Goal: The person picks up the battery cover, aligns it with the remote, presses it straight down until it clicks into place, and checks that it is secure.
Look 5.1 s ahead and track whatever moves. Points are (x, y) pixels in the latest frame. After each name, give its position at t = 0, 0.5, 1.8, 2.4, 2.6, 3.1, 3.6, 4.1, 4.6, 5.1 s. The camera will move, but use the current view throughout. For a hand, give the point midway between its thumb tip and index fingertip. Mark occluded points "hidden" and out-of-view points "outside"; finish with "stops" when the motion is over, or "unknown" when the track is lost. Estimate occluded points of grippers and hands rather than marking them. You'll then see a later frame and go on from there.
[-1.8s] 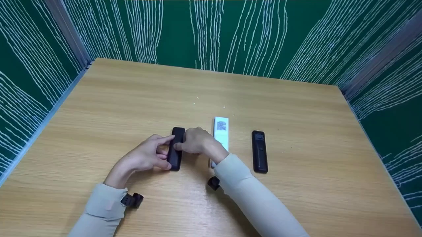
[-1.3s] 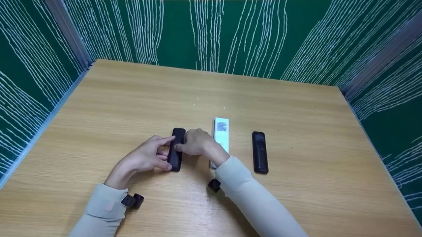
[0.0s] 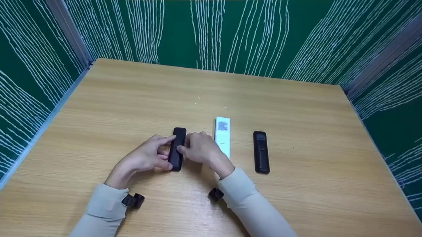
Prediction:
right hand: (191, 149) (190, 149) (189, 159) (190, 155) (190, 154) (190, 149) (190, 150) (190, 153) (189, 159) (189, 159)

